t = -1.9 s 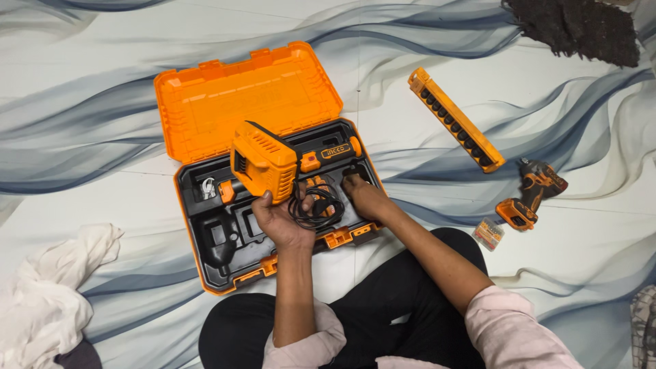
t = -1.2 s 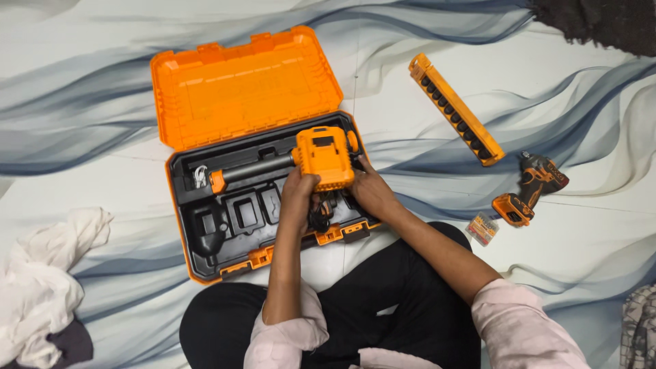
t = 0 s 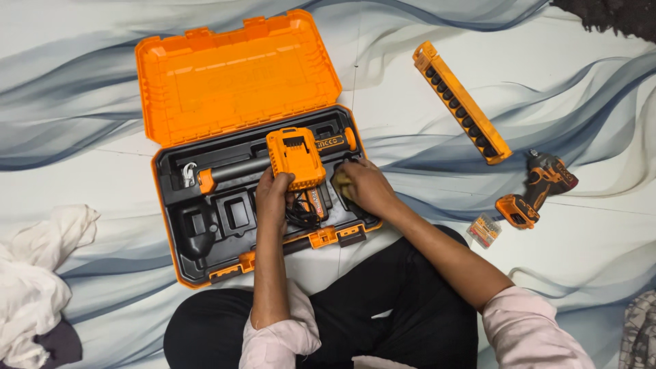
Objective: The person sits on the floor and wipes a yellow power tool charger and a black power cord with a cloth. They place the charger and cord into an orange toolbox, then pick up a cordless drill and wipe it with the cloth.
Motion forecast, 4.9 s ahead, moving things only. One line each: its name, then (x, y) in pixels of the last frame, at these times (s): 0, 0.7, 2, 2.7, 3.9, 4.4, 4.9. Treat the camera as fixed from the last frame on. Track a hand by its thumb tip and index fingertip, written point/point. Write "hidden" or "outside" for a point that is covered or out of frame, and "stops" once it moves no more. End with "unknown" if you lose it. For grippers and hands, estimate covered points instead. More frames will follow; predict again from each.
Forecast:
orange-yellow battery charger: (295, 158) (294, 161) (294, 166) (297, 164) (364, 179) (353, 184) (334, 205)
coiled black power cord: (301, 209) (302, 212) (298, 219) (299, 214) (359, 232) (357, 229) (366, 230)
mustard-yellow wiping cloth: (341, 180) hidden hidden (378, 205) (387, 215) (386, 214) (406, 214)
left hand: (289, 176)/(290, 165) (289, 175)/(290, 167) (288, 178)/(291, 173) (289, 178)/(291, 170) (348, 198)/(355, 186) (318, 196)/(344, 190) (288, 207)/(338, 182)
right hand: (349, 189)/(340, 176) (352, 207)/(348, 202) (413, 148)/(409, 143) (386, 208)/(380, 204) (364, 212)/(386, 190) (362, 212)/(379, 187) (387, 207)/(391, 176)

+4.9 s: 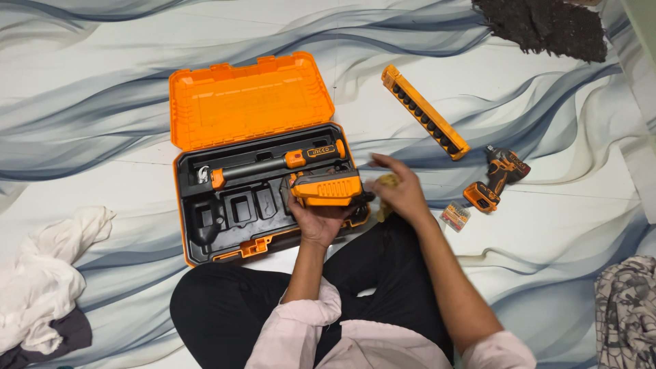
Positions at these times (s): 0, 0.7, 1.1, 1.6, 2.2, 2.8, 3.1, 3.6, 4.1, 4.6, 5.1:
orange-yellow battery charger: (326, 190) (345, 193) (353, 205) (358, 216) (327, 180) (338, 181) (341, 186) (352, 186) (341, 188) stops
coiled black power cord: (354, 210) (373, 165) (352, 177) (346, 191) (304, 167) (359, 176) (358, 179) (373, 177) (359, 180) (364, 171) (371, 173)
mustard-yellow wiping cloth: (386, 193) (385, 196) (379, 175) (379, 191) (380, 210) (383, 202) (372, 217) (383, 219) (372, 227) (373, 217) (384, 209)
left hand: (287, 191)/(328, 171) (305, 191)/(342, 173) (319, 186)/(344, 184) (339, 190)/(346, 189) (298, 175)/(303, 166) (351, 188)/(322, 169) (354, 194)/(317, 174) (367, 213)/(337, 175) (350, 219)/(328, 180) (352, 212)/(340, 191) (362, 213)/(357, 196)
right hand: (370, 187)/(372, 162) (379, 171)/(386, 165) (375, 177)/(360, 168) (363, 195)/(358, 195) (359, 182)/(363, 167) (373, 173)/(375, 158) (350, 198)/(360, 173) (359, 197)/(370, 170) (348, 202)/(361, 173) (360, 180)/(363, 178) (376, 172)/(376, 170)

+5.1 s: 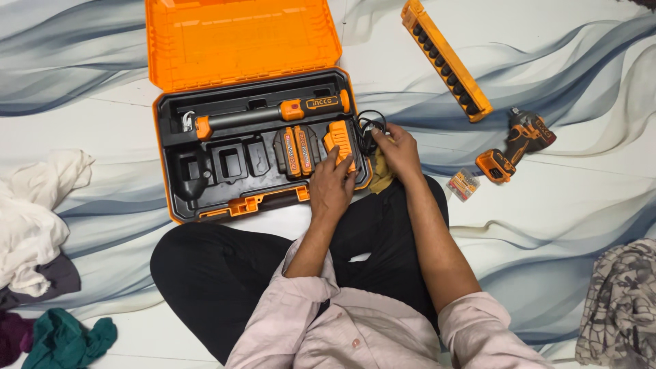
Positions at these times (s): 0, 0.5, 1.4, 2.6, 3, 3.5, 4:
coiled black power cord: (370, 131) (367, 128) (317, 131) (315, 134) stops
mustard-yellow wiping cloth: (380, 172) (378, 169) hidden (366, 126) (350, 138) (353, 136) (333, 148)
left hand: (355, 175)/(351, 156) (341, 159)/(332, 139) (320, 149)/(308, 115) (325, 152)/(308, 122) stops
right hand: (375, 131)/(376, 128) (362, 145)/(373, 129) (335, 122)/(320, 114) (367, 124)/(364, 109) (343, 140)/(343, 125) (344, 134)/(348, 125) (341, 145)/(331, 133)

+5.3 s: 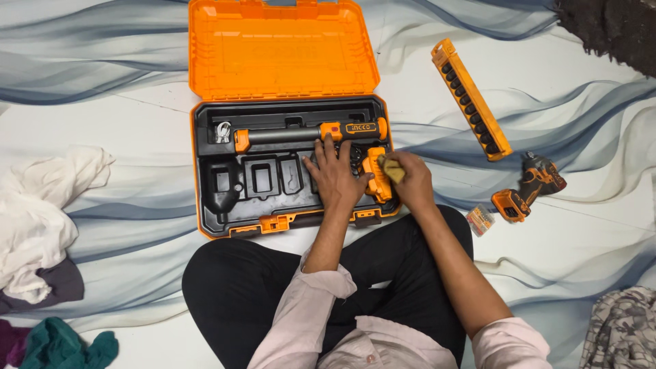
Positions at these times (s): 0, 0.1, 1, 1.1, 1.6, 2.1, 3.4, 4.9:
mustard-yellow wiping cloth: (393, 170) (387, 174) (385, 159) (407, 158) (383, 176) (383, 175) (373, 172) (372, 166)
right hand: (387, 169)/(389, 154) (386, 174)/(384, 158) (381, 163)/(380, 153) (403, 153)/(402, 147) (379, 176)/(380, 162) (378, 178)/(374, 159) (367, 180)/(368, 158) (372, 169)/(370, 152)

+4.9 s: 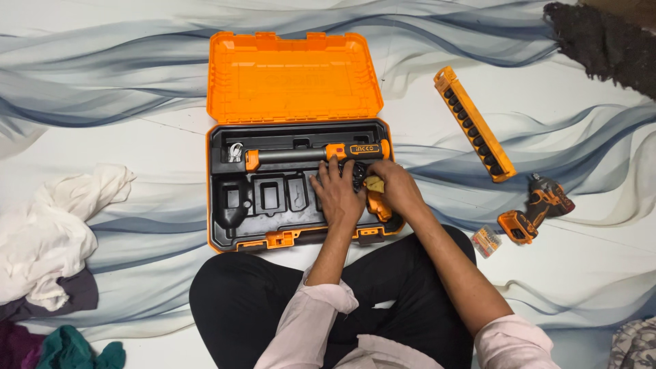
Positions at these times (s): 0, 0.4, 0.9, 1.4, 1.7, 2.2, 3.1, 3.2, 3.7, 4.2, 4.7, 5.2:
mustard-yellow wiping cloth: (374, 184) (377, 192) (369, 187) (406, 175) (381, 191) (368, 194) (423, 176) (418, 171) (374, 203) (415, 171) (407, 179) (392, 194)
left hand: (365, 190)/(351, 160) (365, 190)/(349, 161) (358, 196)/(350, 161) (371, 194)/(349, 161) (368, 194)/(349, 161) (358, 197)/(350, 160) (361, 189)/(347, 158) (362, 192)/(353, 164) (377, 220)/(366, 195) (384, 223)/(373, 195) (389, 209)/(378, 186) (371, 188)/(369, 184)
right hand: (374, 188)/(372, 172) (377, 191)/(373, 179) (370, 185)/(365, 181) (402, 180)/(399, 165) (383, 192)/(379, 180) (376, 201)/(372, 189) (415, 172)/(418, 164) (409, 173)/(413, 163) (378, 200)/(372, 190) (406, 170)/(406, 157) (410, 173)/(407, 166) (394, 187)/(389, 180)

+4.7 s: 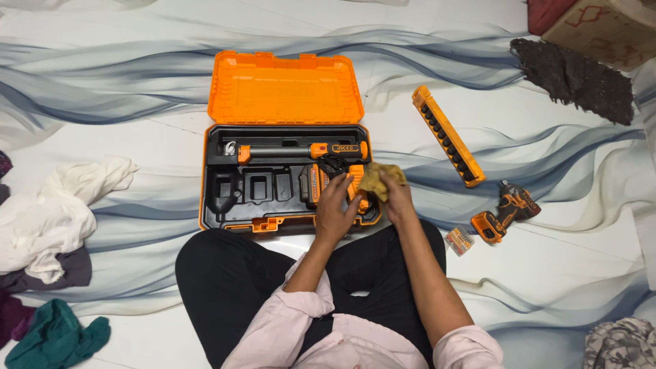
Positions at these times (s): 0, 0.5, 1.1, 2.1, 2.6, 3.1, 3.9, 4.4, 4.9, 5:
orange-yellow battery charger: (357, 186) (357, 186) (357, 186) (355, 186) (355, 190) (358, 180) (355, 184) (356, 185) (357, 166) (357, 166)
mustard-yellow wiping cloth: (380, 179) (365, 190) (368, 189) (367, 172) (356, 176) (367, 197) (374, 182) (374, 183) (341, 176) (341, 177)
left hand: (359, 198)/(350, 178) (346, 184)/(345, 181) (363, 189)/(356, 176) (362, 209)/(358, 197) (358, 212)/(359, 205) (356, 206)/(354, 203) (339, 153)/(338, 139) (327, 159)/(327, 150) (318, 166)/(316, 153) (319, 165)/(316, 149)
right hand: (383, 173)/(381, 169) (366, 182)/(363, 178) (372, 183)/(369, 174) (373, 176)/(369, 170) (357, 181)/(354, 172) (367, 199)/(372, 201) (357, 187)/(370, 174) (358, 188)/(369, 166) (327, 180)/(335, 164) (329, 177)/(334, 167)

